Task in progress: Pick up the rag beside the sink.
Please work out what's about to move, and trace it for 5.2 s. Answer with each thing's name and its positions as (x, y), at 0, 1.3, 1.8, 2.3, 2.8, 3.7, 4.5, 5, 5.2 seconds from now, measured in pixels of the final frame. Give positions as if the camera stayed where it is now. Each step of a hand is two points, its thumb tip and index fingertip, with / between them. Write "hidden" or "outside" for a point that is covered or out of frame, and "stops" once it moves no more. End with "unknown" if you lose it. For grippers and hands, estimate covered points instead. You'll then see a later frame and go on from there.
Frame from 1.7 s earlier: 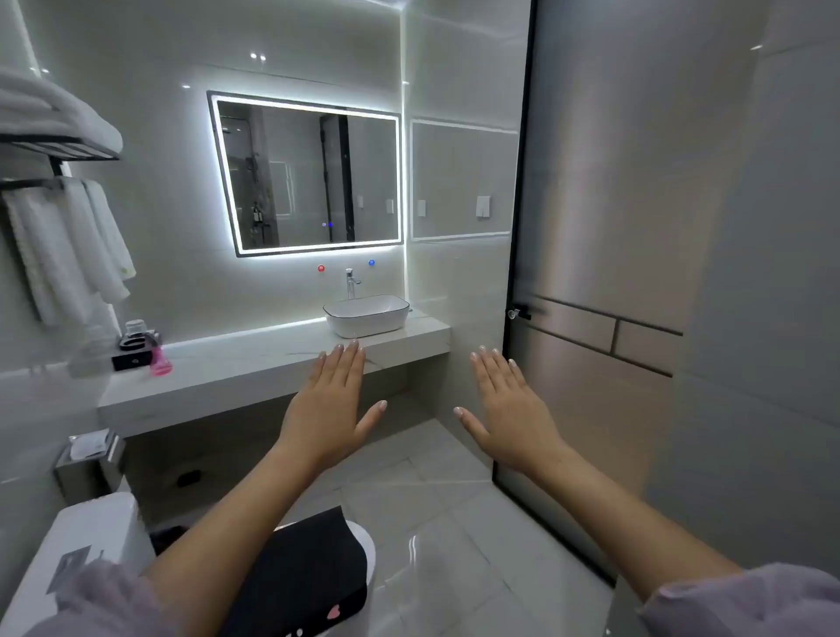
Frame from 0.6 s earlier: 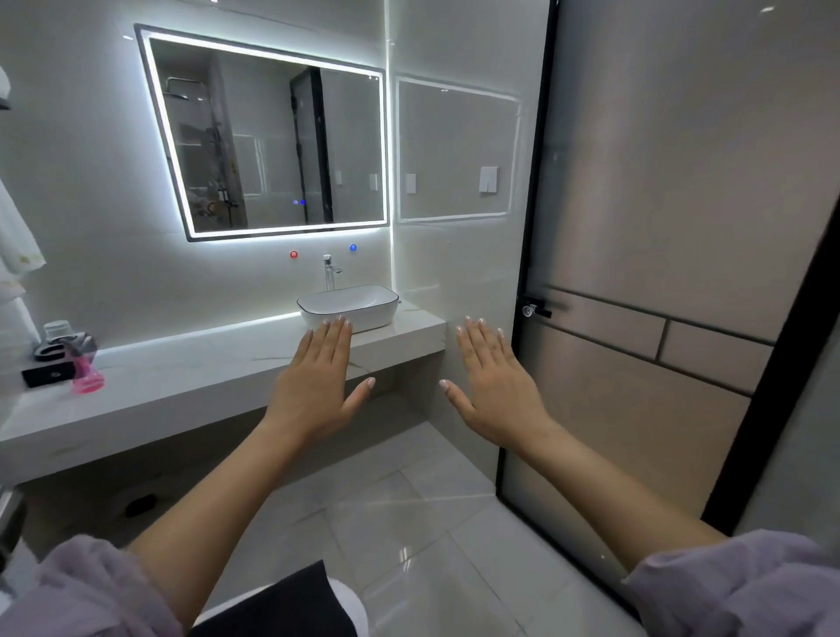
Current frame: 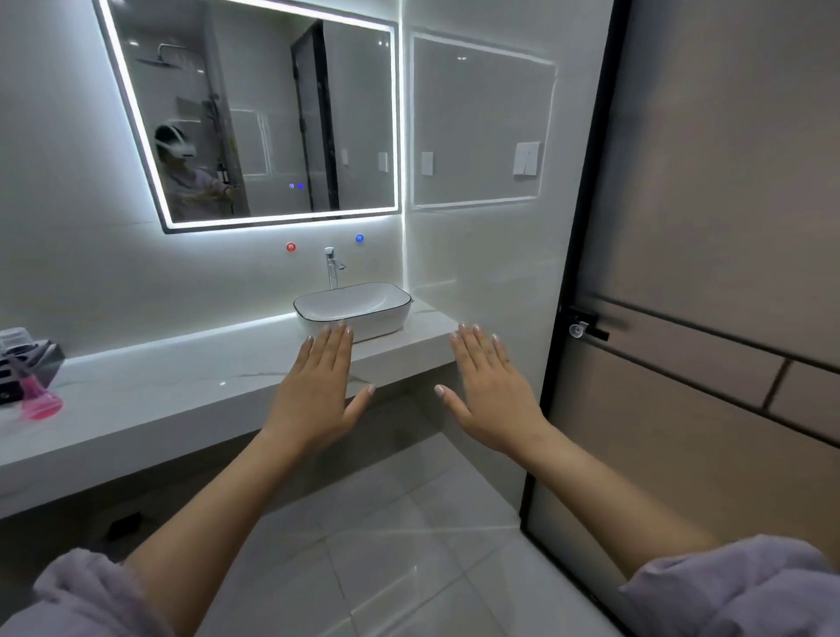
left hand: (374, 378)/(348, 319) (384, 258)/(367, 236) (372, 245)/(356, 230) (366, 236)/(351, 223) (369, 249)/(357, 237) (383, 271)/(372, 266) (390, 290)/(383, 287) (390, 299)/(386, 299) (388, 301)/(385, 301)
right hand: (438, 381)/(457, 326) (414, 257)/(420, 235) (397, 248)/(403, 231) (389, 239)/(392, 224) (388, 249)/(392, 238) (397, 276)/(404, 269) (400, 293)/(406, 290) (401, 297)/(408, 299) (399, 299)/(406, 300)

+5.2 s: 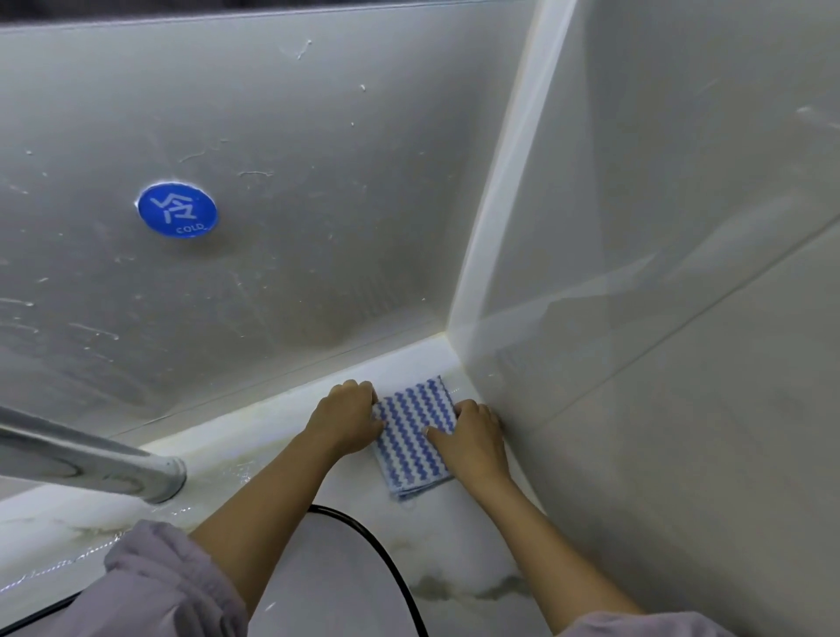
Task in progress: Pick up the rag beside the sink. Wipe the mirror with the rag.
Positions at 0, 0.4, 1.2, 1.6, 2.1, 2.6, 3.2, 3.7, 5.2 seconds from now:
blue and white zigzag rag: (416, 436) (411, 438) (417, 500) outside hidden hidden hidden hidden hidden
left hand: (382, 416)/(373, 399) (386, 414)/(376, 412) (379, 427)/(374, 393) (226, 596)/(243, 532) unknown
right hand: (425, 423)/(448, 414) (420, 425)/(433, 419) (426, 442)/(404, 413) (327, 621)/(309, 532) unknown

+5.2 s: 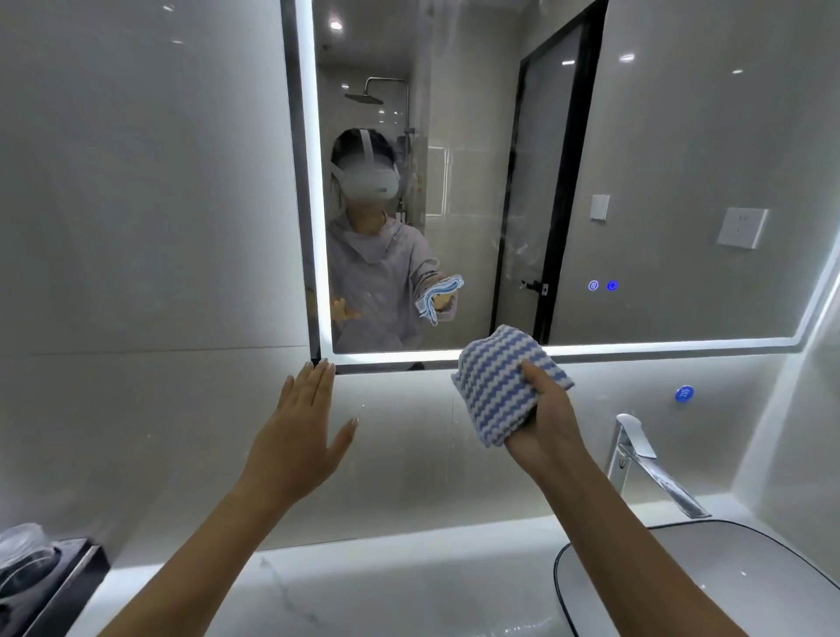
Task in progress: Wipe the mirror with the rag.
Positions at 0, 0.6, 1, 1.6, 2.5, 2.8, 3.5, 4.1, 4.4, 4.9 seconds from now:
blue and white zigzag rag: (505, 382) (500, 266) (472, 201) (457, 218) (410, 261) (459, 204) (392, 333) (420, 286) (410, 293) (369, 340)
left hand: (362, 416)/(331, 361) (350, 300)/(326, 249) (359, 254)/(342, 203) (361, 262)/(338, 200) stops
right hand: (510, 365)/(493, 363) (492, 249)/(488, 250) (443, 199)/(470, 167) (416, 240)/(441, 195) (394, 286)/(382, 251) (430, 229)/(437, 188) (374, 360)/(367, 324) (400, 311)/(394, 280) (384, 320)/(383, 286) (359, 364)/(345, 334)

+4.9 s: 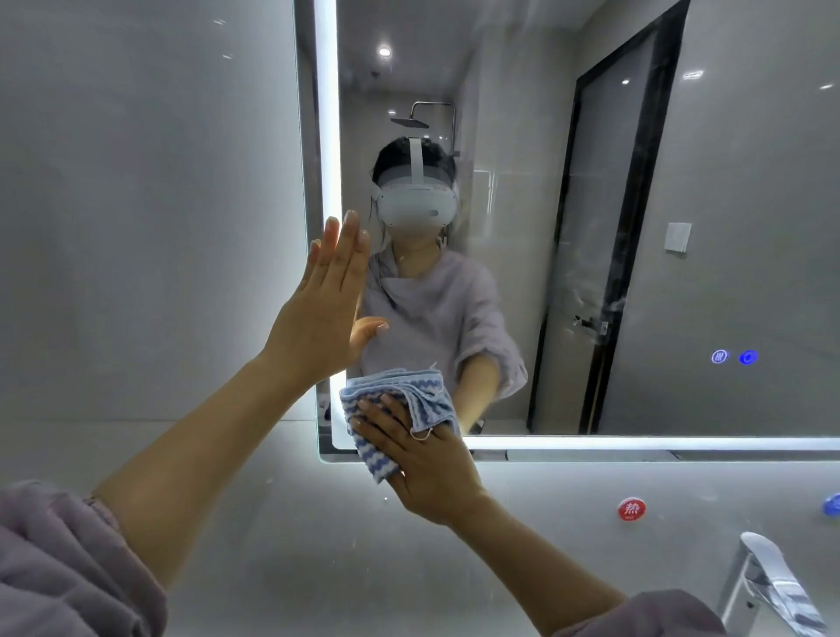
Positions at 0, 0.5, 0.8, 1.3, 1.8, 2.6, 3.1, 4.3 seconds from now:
blue and white zigzag rag: (396, 418) (541, 387) (521, 395) (431, 409) (549, 394) (529, 398) (559, 396) (569, 333)
right hand: (382, 451)/(366, 408) (511, 413)/(512, 370) (482, 420)/(499, 372) (405, 445)/(399, 397) (519, 426)/(518, 375) (491, 430)/(501, 383) (530, 423)/(529, 380) (531, 361)/(536, 316)

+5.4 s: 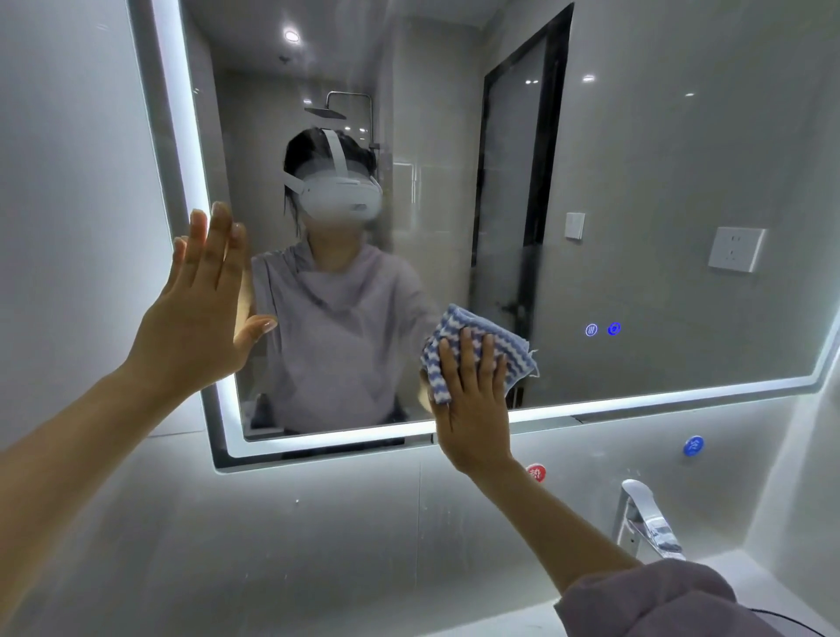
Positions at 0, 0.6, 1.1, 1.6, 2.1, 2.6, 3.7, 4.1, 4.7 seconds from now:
blue and white zigzag rag: (476, 355) (551, 364) (457, 384) (413, 400) (545, 378) (470, 313) (534, 245) (439, 222) (557, 215)
right hand: (441, 383)/(459, 338) (518, 380)/(534, 346) (415, 407)/(437, 368) (385, 436)/(381, 391) (516, 389)/(539, 359) (425, 338)/(442, 295) (489, 255)/(515, 216) (387, 257)/(403, 201) (516, 233)/(535, 190)

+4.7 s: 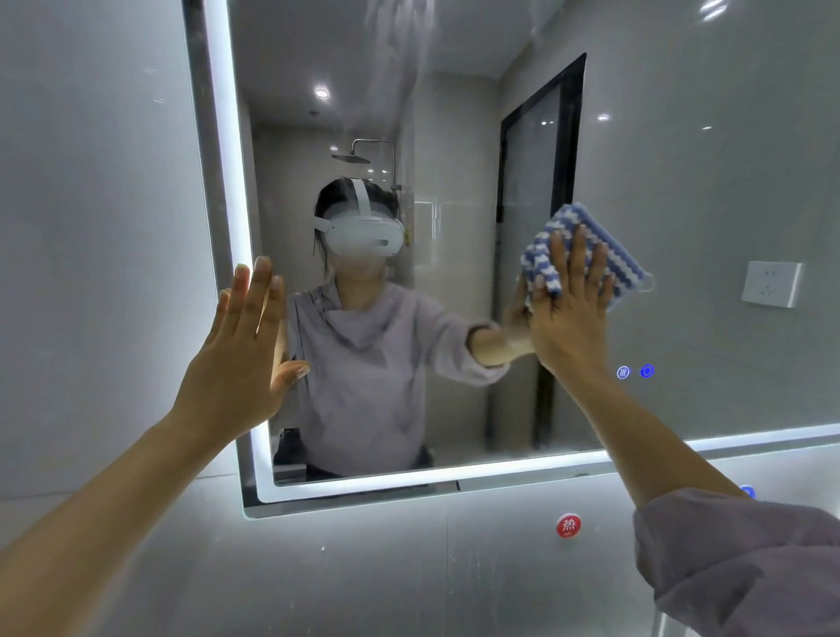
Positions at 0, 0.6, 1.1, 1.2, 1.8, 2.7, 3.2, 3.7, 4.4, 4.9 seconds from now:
blue and white zigzag rag: (581, 260) (505, 249) (385, 241) (394, 241) (542, 225) (383, 223) (526, 170) (416, 205) (444, 112) (363, 259)
right hand: (541, 278)/(559, 237) (453, 274)/(478, 226) (349, 282)/(345, 233) (362, 276)/(355, 230) (499, 248)/(515, 202) (347, 261)/(340, 209) (482, 197)/(498, 145) (362, 245)/(372, 190) (398, 142)/(404, 86) (324, 301)/(318, 245)

